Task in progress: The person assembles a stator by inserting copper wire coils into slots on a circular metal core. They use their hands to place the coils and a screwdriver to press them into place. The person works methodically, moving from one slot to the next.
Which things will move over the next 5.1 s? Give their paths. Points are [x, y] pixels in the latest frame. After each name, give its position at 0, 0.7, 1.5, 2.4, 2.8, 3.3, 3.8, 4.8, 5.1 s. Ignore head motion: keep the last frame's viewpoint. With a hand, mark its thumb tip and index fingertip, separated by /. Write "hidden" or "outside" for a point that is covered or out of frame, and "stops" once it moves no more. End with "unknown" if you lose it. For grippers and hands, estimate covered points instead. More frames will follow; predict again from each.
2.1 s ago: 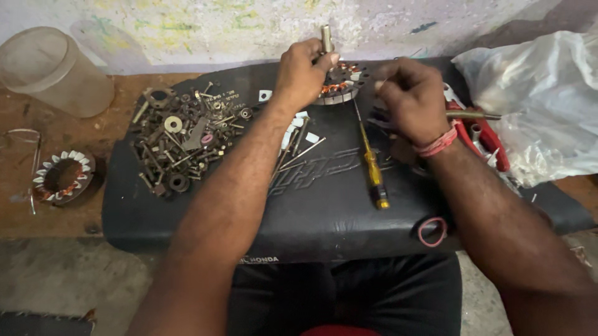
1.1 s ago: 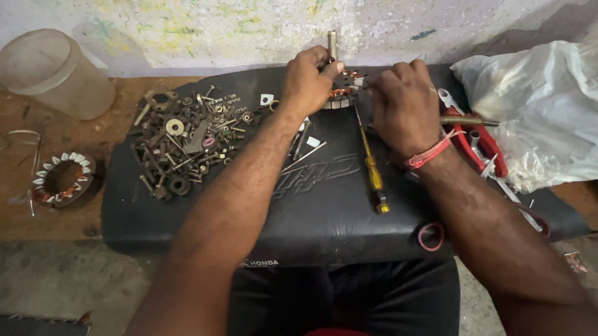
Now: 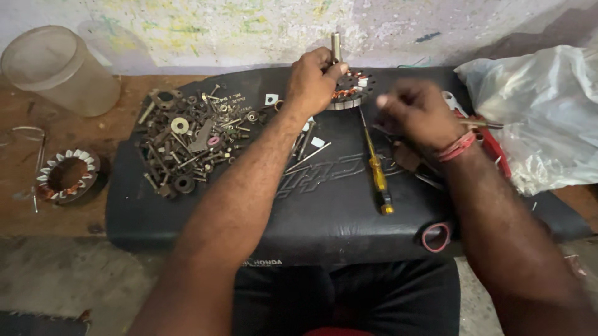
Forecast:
right hand: [378, 103]/[382, 112] [368, 106]/[376, 103] [386, 102]/[388, 101] [377, 106]/[380, 99] [370, 138]/[374, 136] [404, 94]/[399, 103] [401, 86]/[388, 52] [381, 107]/[386, 102] [374, 99]/[378, 98]

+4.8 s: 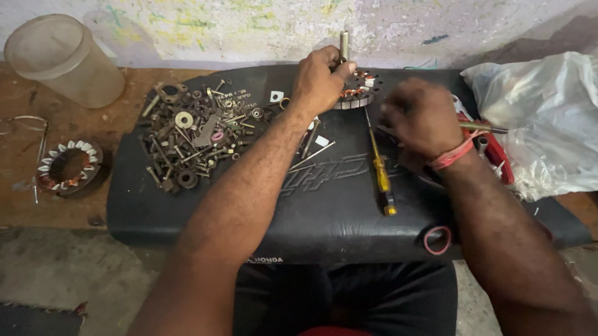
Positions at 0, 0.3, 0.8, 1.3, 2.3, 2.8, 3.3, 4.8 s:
left hand: [352, 65]/[343, 66] [354, 65]/[345, 65] [354, 66]/[343, 62] [392, 97]/[403, 63] [386, 92]/[395, 55] [389, 79]/[380, 65] [383, 75]/[377, 65] [391, 92]/[393, 81]
right hand: [387, 108]/[392, 103] [381, 100]/[385, 99] [420, 88]/[430, 100] [429, 91]/[420, 75] [430, 128]/[386, 75] [415, 134]/[390, 55] [436, 115]/[394, 57] [440, 108]/[391, 87]

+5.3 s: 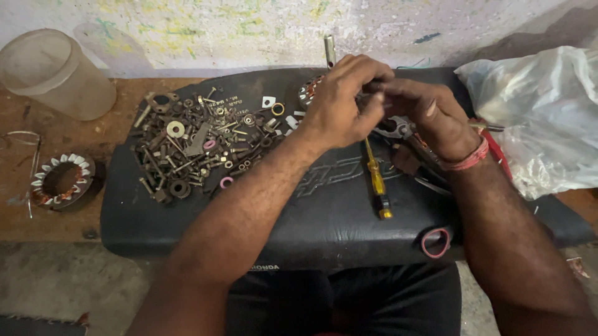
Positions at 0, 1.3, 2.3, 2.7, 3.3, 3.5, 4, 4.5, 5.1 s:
left hand: [374, 94]/[384, 81] [382, 93]/[383, 80] [381, 90]/[377, 87] [373, 86]/[366, 83] [374, 84]/[370, 80] [377, 94]/[372, 89] [380, 94]/[381, 76] [385, 91]/[377, 88] [380, 90]/[373, 86]
right hand: [430, 104]/[380, 90] [449, 96]/[381, 85] [430, 107]/[399, 53] [474, 99]/[417, 40] [370, 118]/[375, 62] [366, 121]/[371, 74] [385, 96]/[383, 91] [384, 99]/[387, 97] [366, 127]/[361, 106]

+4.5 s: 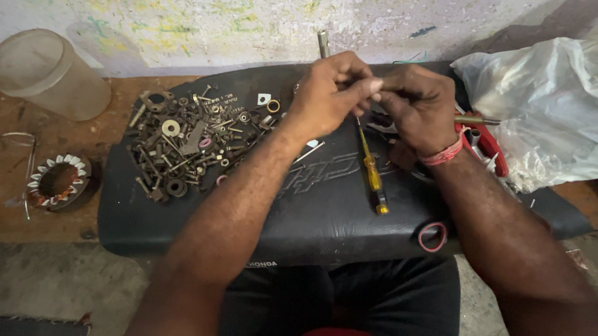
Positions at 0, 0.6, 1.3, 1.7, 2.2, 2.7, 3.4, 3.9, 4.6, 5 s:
left hand: [378, 85]/[371, 83] [373, 85]/[365, 81] [370, 97]/[368, 64] [375, 89]/[376, 53] [367, 84]/[370, 75] [371, 93]/[378, 82] [381, 105]/[383, 89] [364, 95]/[370, 32] [369, 95]/[375, 75] [371, 99]/[365, 91]
right hand: [378, 93]/[380, 91] [360, 122]/[355, 101] [376, 107]/[376, 90] [378, 93]/[384, 82] [394, 88]/[393, 84] [368, 114]/[366, 94] [379, 96]/[380, 92] [366, 110]/[363, 79] [385, 82]/[389, 81] [383, 85]/[386, 86]

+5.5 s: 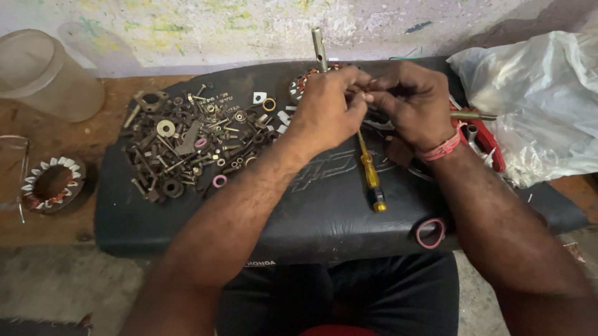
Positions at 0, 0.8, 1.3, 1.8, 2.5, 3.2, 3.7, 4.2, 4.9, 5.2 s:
thin copper wire bundle: hidden hidden hidden hidden hidden hidden [403, 99] [396, 81] [389, 61] [392, 61]
left hand: [365, 96]/[370, 81] [364, 94]/[371, 54] [331, 77]/[334, 50] [327, 88]/[336, 70] [331, 93]/[339, 77] [336, 111]/[341, 78] [342, 109]/[341, 78] stops
right hand: [367, 98]/[379, 91] [363, 106]/[361, 83] [372, 124]/[372, 118] [391, 96]/[380, 103] [369, 116]/[368, 95] [386, 107]/[393, 102] [385, 112]/[388, 116] [378, 103]/[383, 94] [377, 91]/[383, 84] [369, 106]/[372, 95]

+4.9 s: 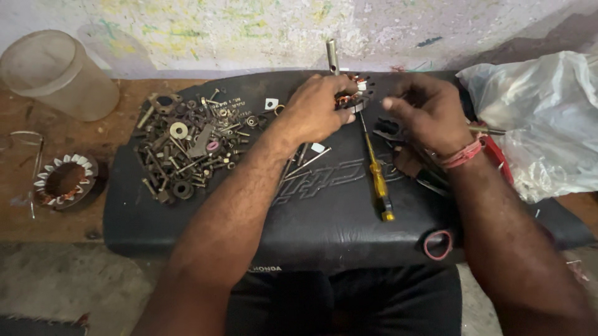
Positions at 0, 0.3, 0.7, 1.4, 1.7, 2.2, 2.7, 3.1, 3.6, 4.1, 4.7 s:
thin copper wire bundle: [400, 73] [403, 73] [408, 73] [417, 74] [403, 92] [398, 95] [389, 107] [382, 117] [425, 79] [396, 89] [390, 100]
left hand: [351, 117]/[352, 88] [355, 116]/[355, 88] [353, 117]/[353, 89] [360, 118]/[359, 80] [363, 116]/[369, 97] [352, 122]/[368, 89] [354, 122]/[368, 83] [351, 119]/[369, 79] [365, 121]/[373, 78] [380, 106]/[383, 98] [390, 123]/[396, 84]
right hand: [387, 101]/[393, 95] [379, 116]/[382, 105] [369, 141]/[376, 138] [407, 100]/[415, 109] [406, 122]/[413, 127] [391, 109]/[395, 116] [390, 108]/[398, 106] [382, 122]/[374, 129] [424, 92]/[415, 105] [397, 104]/[395, 105] [403, 100]/[399, 99]

